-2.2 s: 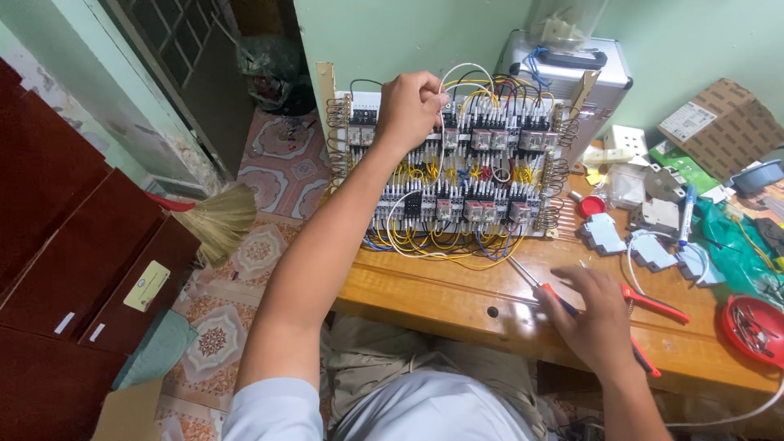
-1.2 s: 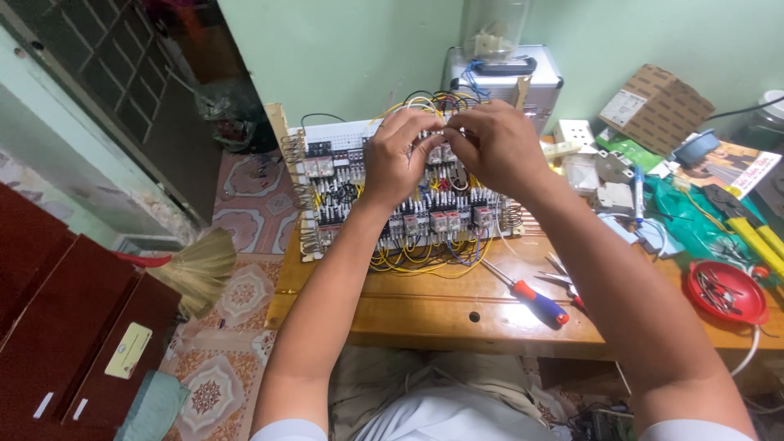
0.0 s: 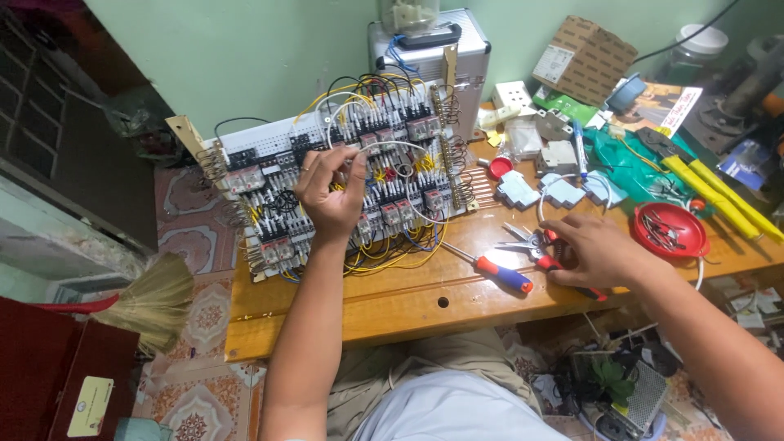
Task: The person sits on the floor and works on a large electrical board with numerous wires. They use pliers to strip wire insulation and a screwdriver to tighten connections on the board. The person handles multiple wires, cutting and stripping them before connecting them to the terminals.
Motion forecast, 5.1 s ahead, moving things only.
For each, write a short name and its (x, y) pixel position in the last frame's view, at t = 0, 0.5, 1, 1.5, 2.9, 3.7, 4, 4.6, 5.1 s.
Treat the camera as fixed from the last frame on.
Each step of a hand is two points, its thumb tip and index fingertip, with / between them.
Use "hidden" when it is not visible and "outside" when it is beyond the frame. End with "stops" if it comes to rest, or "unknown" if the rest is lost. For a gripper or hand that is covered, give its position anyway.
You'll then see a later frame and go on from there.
red-handled cutting pliers: (546, 252) (588, 205) (442, 194) (370, 185) (610, 93) (529, 149) (471, 186) (524, 252) (535, 245)
white relay wire: (333, 119) (328, 128) (326, 134) (324, 130) (337, 123) (327, 125) (317, 123) (327, 123) (332, 124)
right hand: (549, 276)/(540, 223) (592, 213)/(570, 174) (455, 206)/(424, 152) (398, 196)/(362, 131) (600, 110)/(596, 76) (529, 160)/(511, 124) (472, 207)/(452, 154) (511, 265)/(520, 232) (535, 252)/(538, 231)

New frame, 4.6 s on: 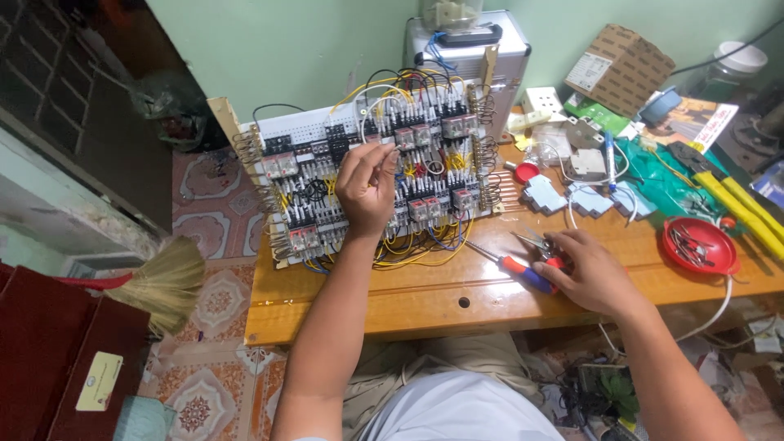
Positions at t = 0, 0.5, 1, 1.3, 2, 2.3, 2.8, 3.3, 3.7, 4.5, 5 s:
spare length of white wire: (571, 213) (571, 213) (573, 207) (603, 179) (574, 183) (563, 187) (524, 202) stops
small white wire sleeve: hidden hidden hidden hidden hidden hidden hidden (421, 153) (395, 147) (389, 150) (395, 148)
left hand: (393, 152)/(393, 147) (400, 151)/(400, 145) (398, 149)/(399, 144) (398, 155)/(396, 148) (398, 155)/(396, 147) (398, 155)/(396, 146) (394, 157)/(393, 147) (385, 152)/(385, 141) (388, 151)/(387, 142) (381, 154)/(377, 129) (399, 158)/(397, 144)
right hand: (536, 270)/(546, 238) (560, 259)/(564, 239) (583, 241)/(589, 240) (603, 216)/(606, 218) (608, 192)/(604, 176) (604, 192)/(603, 193) (618, 194)/(618, 185) (432, 152)/(426, 141) (411, 146)/(403, 136) (403, 152)/(397, 140) (405, 144)/(397, 138)

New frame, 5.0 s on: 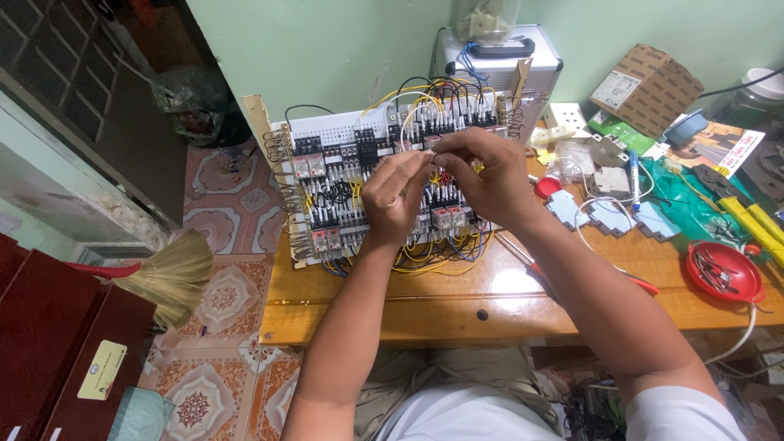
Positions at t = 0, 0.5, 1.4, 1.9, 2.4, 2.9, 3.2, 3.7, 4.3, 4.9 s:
red-handled cutting pliers: (642, 284) (642, 284) (588, 278) (681, 237) (527, 196) (446, 190) (447, 181) (451, 181) (462, 181) (464, 199)
left hand: (432, 165)/(432, 151) (409, 154)/(412, 140) (419, 159)/(420, 148) (416, 159)/(418, 148) (413, 159)/(417, 150) (415, 161)/(416, 157) (417, 159)/(420, 157) (419, 164)/(418, 163) (417, 143)/(431, 148) (424, 159)/(433, 161)
right hand: (440, 151)/(434, 145) (490, 180)/(486, 159) (587, 321)/(593, 257) (694, 275)/(670, 212) (524, 220)/(514, 160) (449, 203)/(431, 150) (444, 197)/(429, 147) (449, 195)/(428, 147) (451, 183)/(427, 129) (459, 215)/(435, 146)

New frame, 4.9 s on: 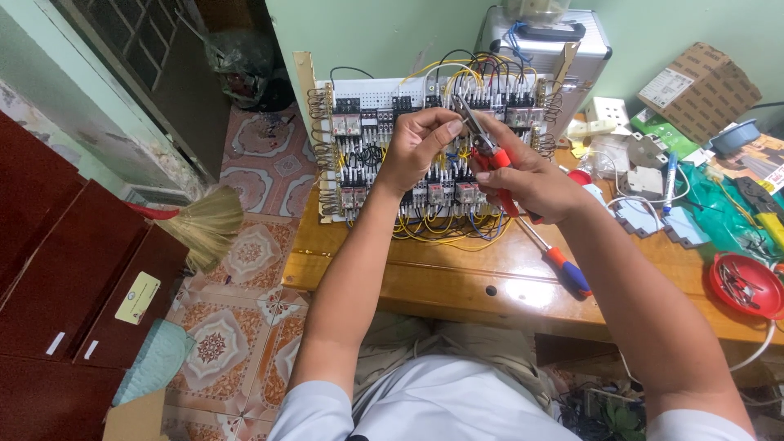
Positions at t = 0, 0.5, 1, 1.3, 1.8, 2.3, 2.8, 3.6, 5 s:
red-handled cutting pliers: (491, 157) (498, 154) (513, 152) (498, 159) (320, 264) (375, 215) (334, 262) (719, 254) (623, 235)
white relay wire: (450, 88) (456, 81) (458, 86) (459, 93) (440, 111) (445, 111) stops
left hand: (458, 125)/(467, 128) (468, 123)/(476, 129) (470, 120)/(484, 124) (450, 120)/(466, 112) (453, 148)/(454, 133) (457, 148)/(464, 136) (459, 152)/(464, 141) (462, 151)/(460, 148) (457, 149)/(458, 146)
right hand: (485, 183)/(471, 114) (489, 172)/(484, 104) (497, 180)/(487, 109) (496, 185)/(482, 116) (363, 259)/(318, 255) (355, 261)/(340, 262) (347, 261)/(320, 256) (626, 299)/(635, 265) (582, 165)/(583, 166)

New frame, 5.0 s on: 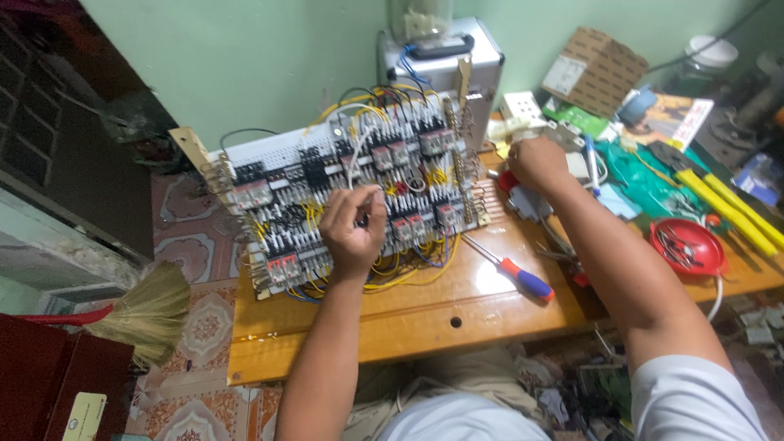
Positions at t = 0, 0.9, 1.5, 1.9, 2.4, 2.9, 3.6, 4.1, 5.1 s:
small crimp terminal: hidden hidden (436, 166) (382, 185) (380, 185) (381, 189) (380, 190) (382, 191) (403, 189)
left hand: (377, 192)/(378, 189) (377, 190)/(379, 184) (373, 192)/(375, 183) (375, 193)/(374, 185) (375, 194)/(374, 187) (377, 194)/(375, 189) (382, 195)/(380, 191) (382, 198)/(377, 187) (394, 197)/(396, 181)
right hand: (510, 162)/(512, 162) (517, 164)/(522, 160) (448, 171)/(442, 160) (390, 180)/(385, 177) (390, 183)/(384, 185) (391, 184)/(387, 185) (392, 180)/(389, 183) (394, 187)/(391, 187) (415, 198)/(419, 181)

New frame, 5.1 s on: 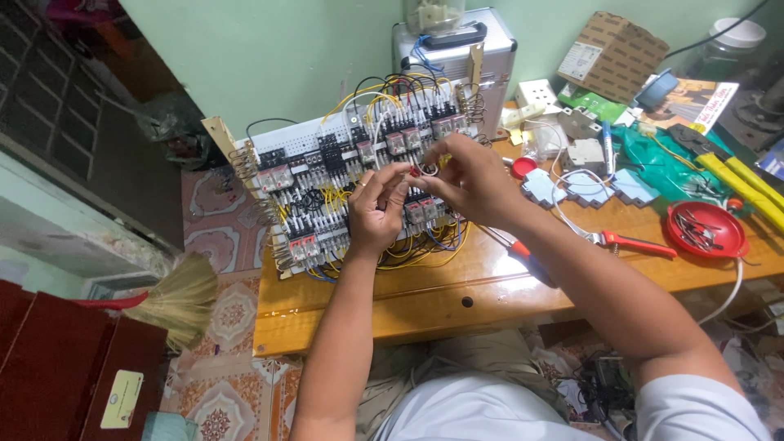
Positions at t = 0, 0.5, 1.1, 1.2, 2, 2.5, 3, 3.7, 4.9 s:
yellow-handled crimping tool: (720, 164) (720, 164) (726, 169) (720, 165) outside (571, 137) (493, 169) (481, 171) (480, 171)
left hand: (405, 181)/(407, 165) (409, 182)/(411, 166) (400, 178)/(399, 164) (401, 179)/(400, 163) (398, 181)/(396, 162) (393, 178)/(391, 160) (396, 181)/(394, 165) (398, 187)/(403, 175) (397, 187)/(402, 175)
right hand: (425, 181)/(429, 164) (765, 171)/(774, 177) (747, 207)/(777, 179) (737, 207)/(763, 175) (718, 143)/(701, 153) (576, 198)/(563, 166) (515, 199)/(497, 147) (518, 197)/(485, 144) (517, 193)/(492, 137)

